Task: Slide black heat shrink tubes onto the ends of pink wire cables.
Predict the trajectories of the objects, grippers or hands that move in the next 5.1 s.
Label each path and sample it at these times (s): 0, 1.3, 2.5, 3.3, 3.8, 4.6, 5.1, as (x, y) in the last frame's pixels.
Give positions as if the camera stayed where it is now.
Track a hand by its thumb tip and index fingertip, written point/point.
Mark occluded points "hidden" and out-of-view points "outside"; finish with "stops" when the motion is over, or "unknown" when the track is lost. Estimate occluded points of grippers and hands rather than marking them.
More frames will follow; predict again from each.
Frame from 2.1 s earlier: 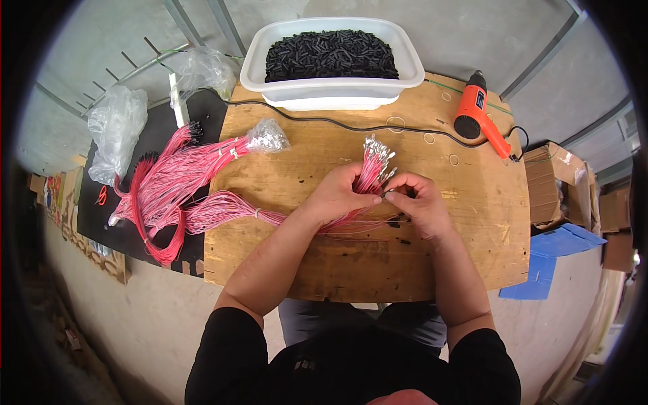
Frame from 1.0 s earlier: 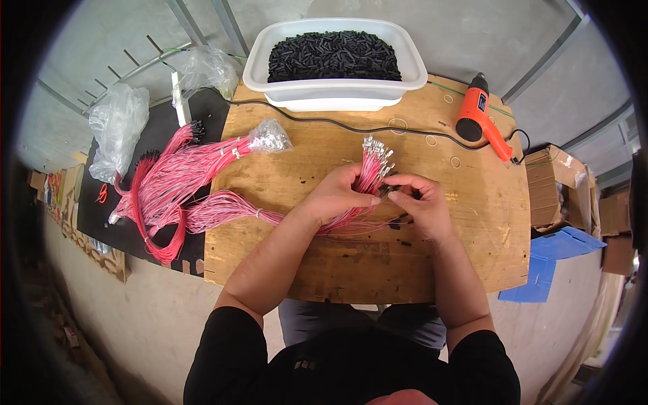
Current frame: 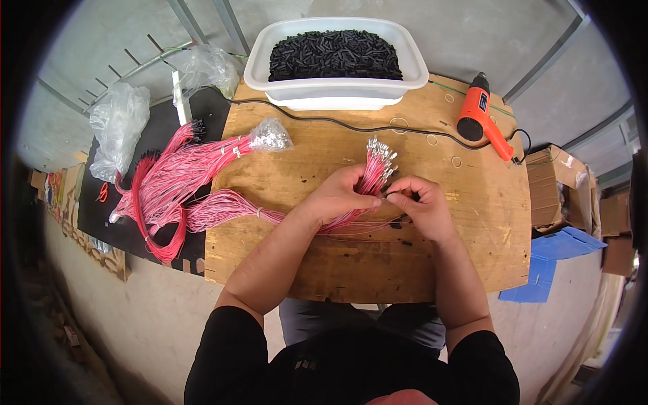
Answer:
handful of black heat shrink tubes: (414, 196) (416, 192) (416, 198) (419, 195) (417, 208) (413, 210) (413, 196)
right hand: (390, 197)/(390, 193) (393, 192)/(393, 185) (392, 197)/(392, 190) (395, 193)/(397, 188) (402, 185)/(397, 189) (397, 191)/(394, 193) (389, 198)/(388, 193)

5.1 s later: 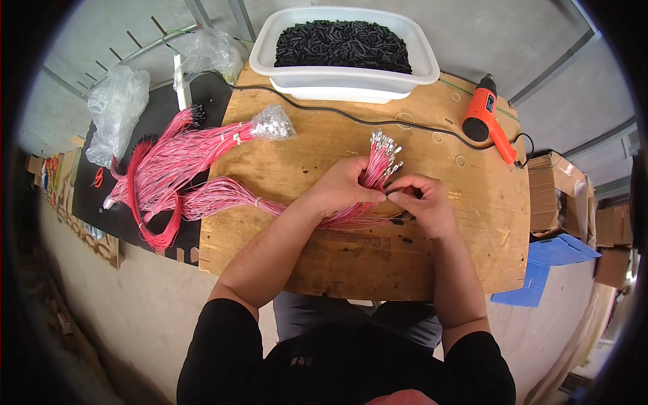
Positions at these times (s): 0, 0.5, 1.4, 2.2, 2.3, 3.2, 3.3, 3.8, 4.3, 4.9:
right hand: (392, 193)/(391, 188) (400, 185)/(399, 186) (397, 193)/(395, 186) (396, 192)/(396, 189) (396, 191)/(396, 189) (399, 187)/(400, 185) (400, 185)/(400, 184) (408, 180)/(402, 183) (401, 189)/(398, 182) (398, 194)/(401, 184)

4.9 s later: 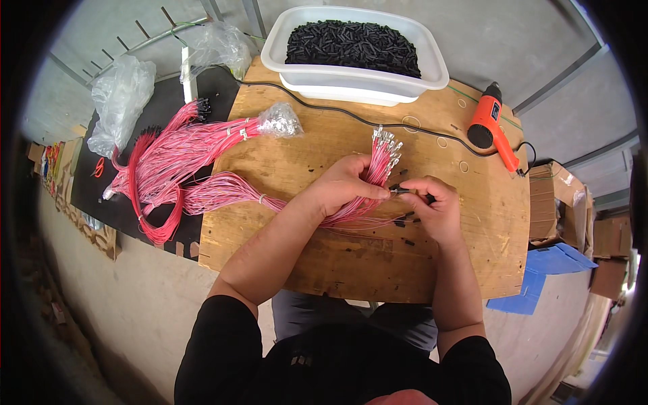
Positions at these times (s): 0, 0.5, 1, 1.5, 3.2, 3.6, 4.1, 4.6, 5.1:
handful of black heat shrink tubes: (429, 198) (428, 198) (430, 194) (422, 210) (421, 212) (425, 209) (430, 206) (427, 190) (420, 192)
right hand: (402, 196)/(405, 187) (405, 194)/(405, 188) (410, 188)/(406, 184) (412, 186)/(407, 189) (406, 188)/(403, 191) unknown

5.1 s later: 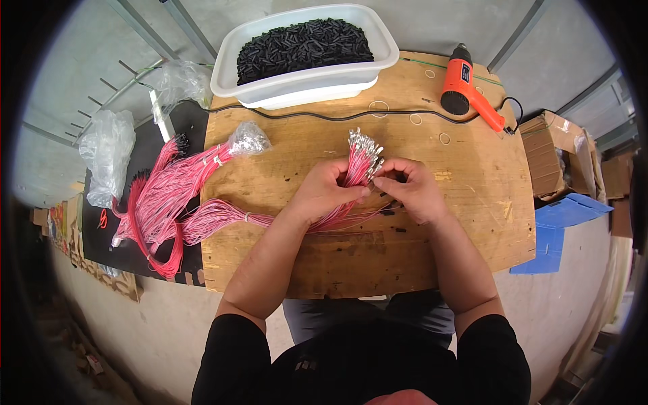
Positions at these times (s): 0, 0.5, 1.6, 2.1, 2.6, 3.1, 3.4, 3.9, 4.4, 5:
handful of black heat shrink tubes: (400, 176) (399, 177) (416, 175) (418, 168) (419, 171) (415, 173) (413, 174) (412, 171) (410, 176) (409, 180)
left hand: (367, 192)/(368, 181) (367, 195)/(369, 183) (364, 181)/(364, 181) stops
right hand: (377, 182)/(376, 178) (375, 183)/(375, 179) (408, 152)/(402, 149) (416, 147)/(410, 147) (413, 153)/(406, 144) (410, 150)/(403, 149) (410, 152)/(399, 153) (412, 153)/(391, 150) (404, 161)/(385, 151) (392, 167)/(382, 160)

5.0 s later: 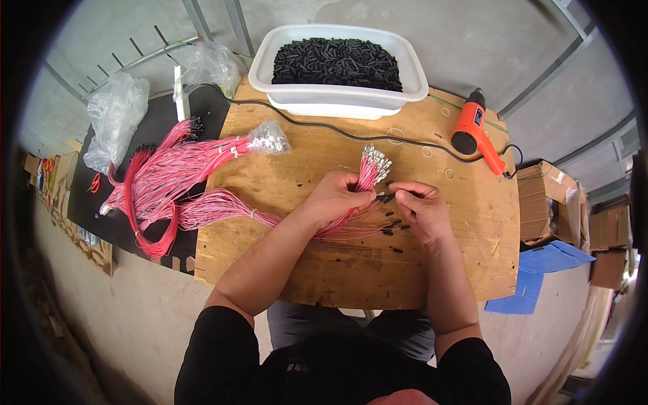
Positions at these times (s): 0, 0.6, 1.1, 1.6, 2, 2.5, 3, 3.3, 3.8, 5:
handful of black heat shrink tubes: (414, 206) (412, 196) (411, 197) (410, 198) (409, 198) (407, 210) (406, 214) (404, 215) (415, 209) (408, 200)
left hand: (374, 195)/(373, 195) (373, 195)/(372, 195) (373, 196)/(374, 196) (375, 199)/(376, 196) (376, 200)/(376, 196) (374, 200)/(374, 199) (374, 202)/(374, 200) (373, 202)/(373, 199) (375, 202)/(373, 199) (374, 209)/(376, 202)
right hand: (400, 191)/(392, 183) (393, 194)/(392, 187) (391, 195)/(390, 189) (392, 193)/(390, 188) (391, 194)/(390, 192) (397, 189)/(394, 189) (396, 190)/(389, 193) (394, 192)/(389, 194) (403, 184)/(398, 184) (386, 199)/(387, 195)

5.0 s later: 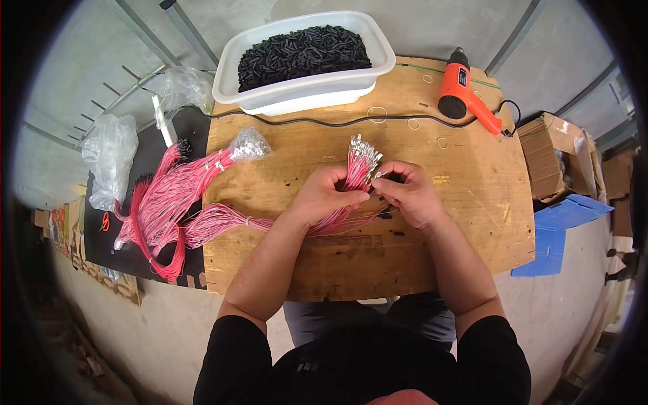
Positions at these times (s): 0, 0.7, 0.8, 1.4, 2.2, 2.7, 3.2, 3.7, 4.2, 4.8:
left hand: (365, 195)/(368, 188) (365, 190)/(366, 188) (365, 191)/(366, 189) (366, 192)/(366, 188) (363, 183)/(361, 181) (361, 180)/(361, 180) (363, 178)/(361, 178) (363, 179)/(361, 179) (363, 183)/(363, 180) (364, 185)/(364, 183)
right hand: (375, 183)/(377, 178) (381, 182)/(379, 175) (382, 181)/(379, 175) (379, 185)/(378, 182) (400, 163)/(387, 153) (392, 164)/(384, 164) (389, 169)/(380, 161) (385, 174)/(383, 167) stops

